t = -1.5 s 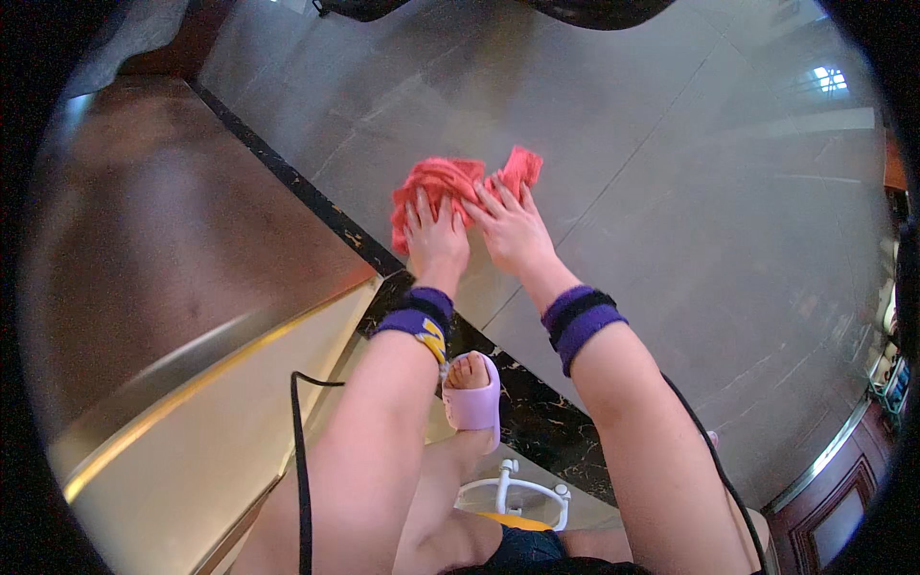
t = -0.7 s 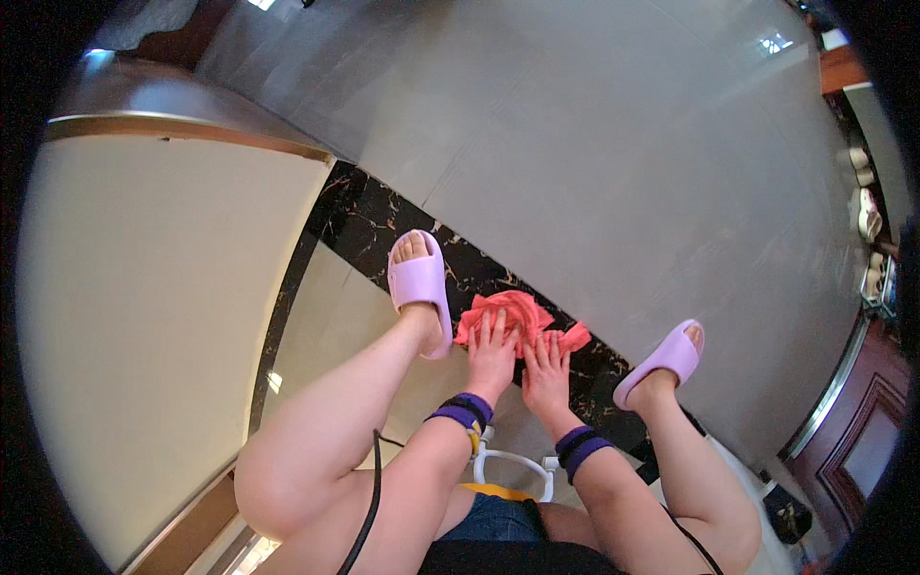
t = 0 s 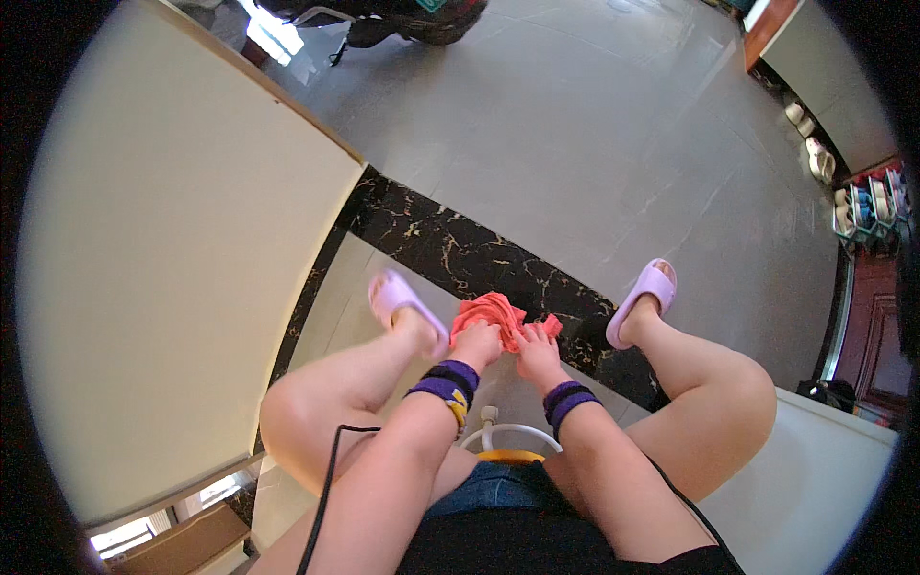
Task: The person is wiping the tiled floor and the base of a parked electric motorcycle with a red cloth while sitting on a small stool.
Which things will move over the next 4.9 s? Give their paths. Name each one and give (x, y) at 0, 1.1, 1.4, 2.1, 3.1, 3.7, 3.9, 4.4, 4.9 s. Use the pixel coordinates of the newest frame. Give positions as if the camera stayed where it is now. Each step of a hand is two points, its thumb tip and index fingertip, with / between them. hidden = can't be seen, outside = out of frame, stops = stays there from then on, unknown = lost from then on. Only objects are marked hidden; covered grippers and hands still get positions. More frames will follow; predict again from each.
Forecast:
red cloth: (499, 318) (372, 274) (438, 303) (504, 376) (600, 209) (613, 197) (637, 201) (662, 261) (516, 200)
left hand: (503, 348)/(500, 333) (387, 298)/(374, 277) (468, 332)/(446, 314) (515, 386)/(516, 394) (593, 210)/(600, 208) (558, 262)/(562, 257) (560, 270)/(565, 266) (541, 302)/(548, 300) (505, 275)/(512, 274)
right hand: (526, 367)/(517, 335) (395, 286)/(378, 271) (473, 317)/(449, 305) (531, 381)/(501, 360) (608, 220)/(594, 198) (597, 212)/(597, 197) (617, 228)/(618, 211) (640, 251)/(660, 244) (535, 221)/(526, 204)

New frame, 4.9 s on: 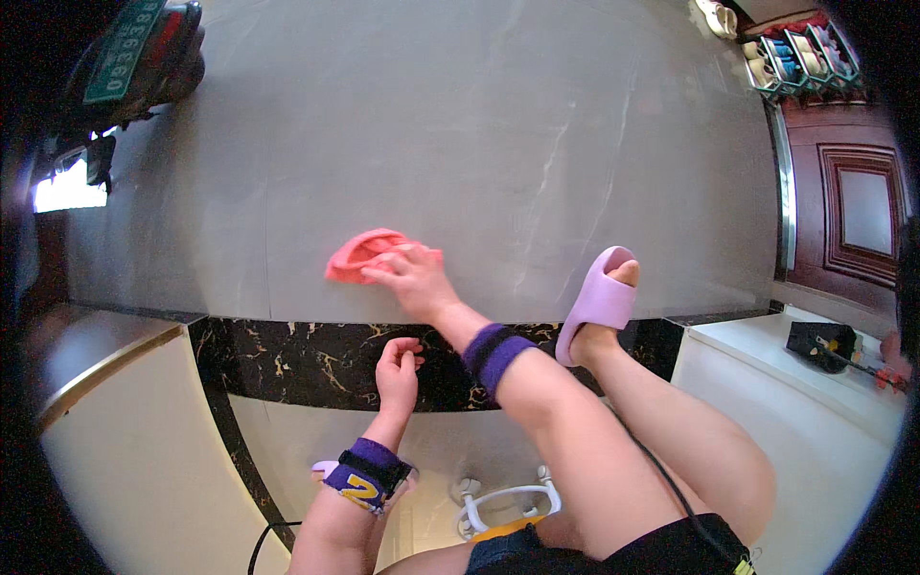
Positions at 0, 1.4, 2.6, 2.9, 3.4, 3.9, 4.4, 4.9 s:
red cloth: (369, 257) (394, 310) (402, 251) (369, 157) (382, 200) (466, 312) hidden hidden
left hand: (411, 349)/(418, 342) (365, 321)/(367, 316) (371, 321)/(375, 311) (377, 295)/(381, 284) (388, 318)/(395, 310) (434, 413)/(423, 393) unknown
right hand: (408, 269)/(385, 255) (408, 312)/(389, 295) (413, 264)/(386, 244) (385, 166)/(362, 144) (404, 219)/(381, 206) (478, 348)/(442, 317) unknown

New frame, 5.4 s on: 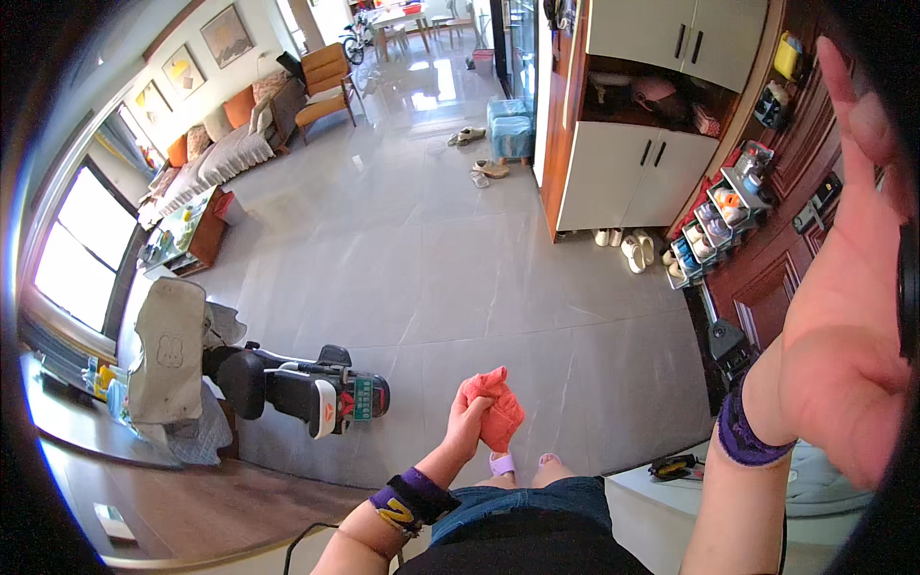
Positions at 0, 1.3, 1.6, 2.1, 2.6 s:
red cloth: hidden (510, 387) (517, 370) (547, 374) (537, 405)

